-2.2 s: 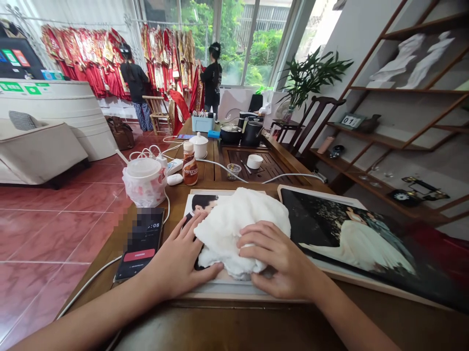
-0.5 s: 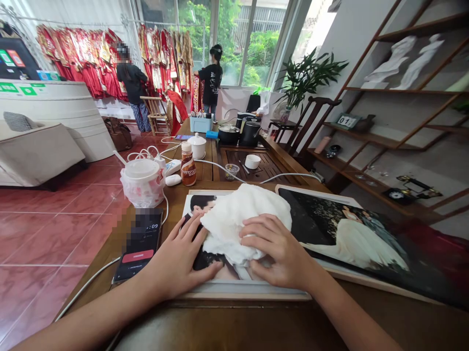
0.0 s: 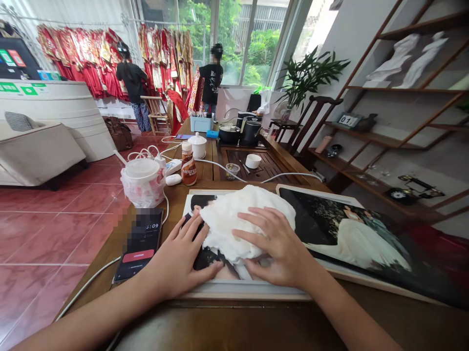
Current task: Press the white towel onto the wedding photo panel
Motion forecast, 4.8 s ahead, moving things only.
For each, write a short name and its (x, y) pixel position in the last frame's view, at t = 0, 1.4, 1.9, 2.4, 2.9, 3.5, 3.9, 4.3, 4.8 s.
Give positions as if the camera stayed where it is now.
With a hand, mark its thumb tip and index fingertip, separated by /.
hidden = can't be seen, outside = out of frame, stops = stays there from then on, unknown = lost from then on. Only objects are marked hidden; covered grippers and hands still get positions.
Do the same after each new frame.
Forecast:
white towel: (245, 223) (248, 232) (247, 225) (247, 225) (250, 225) (249, 234) (249, 230) stops
right hand: (247, 256)/(235, 233) (258, 255)/(252, 238) (252, 252)/(251, 238) (252, 250)/(251, 238) (253, 247)/(252, 238) (255, 257)/(258, 250) (253, 254)/(255, 247) (254, 252)/(254, 245) (251, 251)/(256, 244)

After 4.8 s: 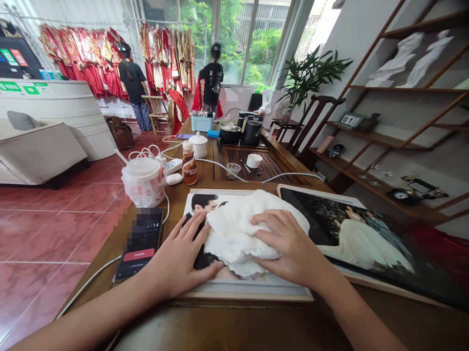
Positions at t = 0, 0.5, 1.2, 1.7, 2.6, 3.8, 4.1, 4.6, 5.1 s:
white towel: (252, 230) (252, 230) (254, 224) (255, 223) (255, 233) (259, 222) stops
right hand: (253, 251)/(257, 244) (255, 250)/(258, 244) (252, 247)/(255, 241) (254, 248)/(254, 243) (250, 256)/(256, 251) (256, 243)/(254, 240) (260, 242)/(257, 243) stops

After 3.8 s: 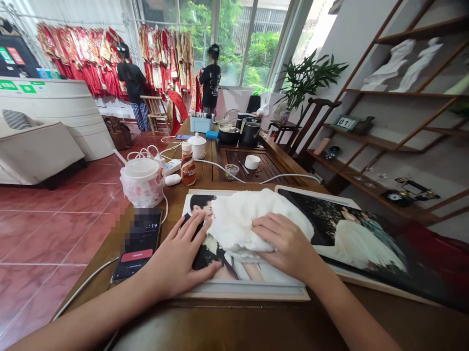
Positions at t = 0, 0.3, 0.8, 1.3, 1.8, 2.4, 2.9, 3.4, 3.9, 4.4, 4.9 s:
white towel: (257, 222) (256, 221) (257, 222) (256, 222) (251, 229) (249, 229) (251, 227) (256, 219) (258, 219) (255, 222) (250, 230)
right hand: (254, 243)/(252, 240) (258, 242)/(255, 243) (262, 242)/(255, 245) (260, 243)/(253, 244) (259, 246)/(251, 247) (259, 246)/(251, 246) (259, 245)/(251, 245) (257, 236)/(252, 232) (262, 238)/(250, 236) (253, 246)/(252, 244) (250, 253)/(251, 248)

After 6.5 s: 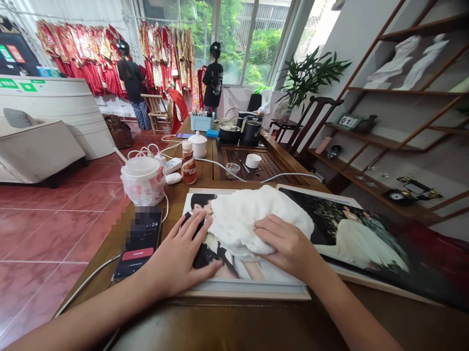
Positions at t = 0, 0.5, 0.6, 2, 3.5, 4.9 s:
white towel: (257, 220) (254, 227) (248, 232) (250, 231) (260, 221) (257, 221)
right hand: (253, 245)/(255, 243) (251, 251)/(252, 246) (250, 257)/(250, 250) (251, 253)/(253, 248) (254, 243)/(259, 240) (251, 248)/(256, 242)

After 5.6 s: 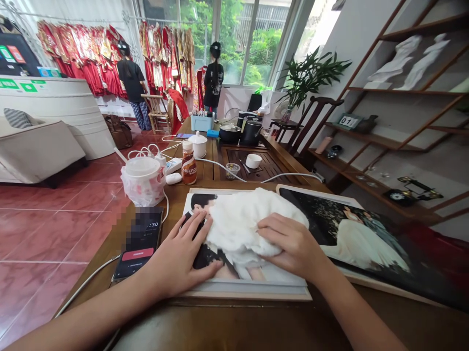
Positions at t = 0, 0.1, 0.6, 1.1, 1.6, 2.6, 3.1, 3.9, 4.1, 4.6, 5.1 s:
white towel: (254, 225) (257, 223) (250, 233) (246, 238) (246, 239) (252, 228) (254, 227) (256, 223) (245, 239) stops
right hand: (253, 251)/(258, 246) (254, 250)/(259, 245) (251, 259)/(255, 253) (250, 267)/(254, 258) (251, 267)/(255, 258) (251, 255)/(255, 248) (251, 256)/(256, 249) (251, 254)/(257, 247) (247, 264)/(251, 258) stops

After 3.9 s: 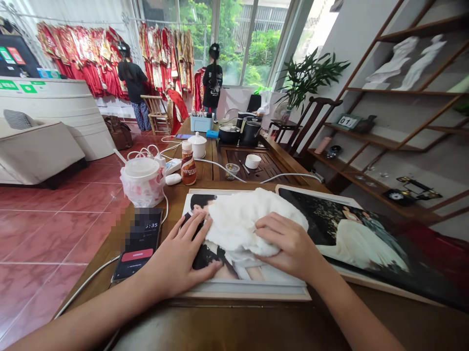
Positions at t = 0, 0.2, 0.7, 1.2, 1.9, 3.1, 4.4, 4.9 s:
white towel: (254, 223) (243, 239) (242, 239) (243, 238) (250, 233) (251, 225) stops
right hand: (249, 254)/(255, 247) (245, 265)/(249, 258) (245, 267)/(248, 258) (246, 266)/(250, 257) (248, 265)/(254, 254) (248, 256)/(254, 246) stops

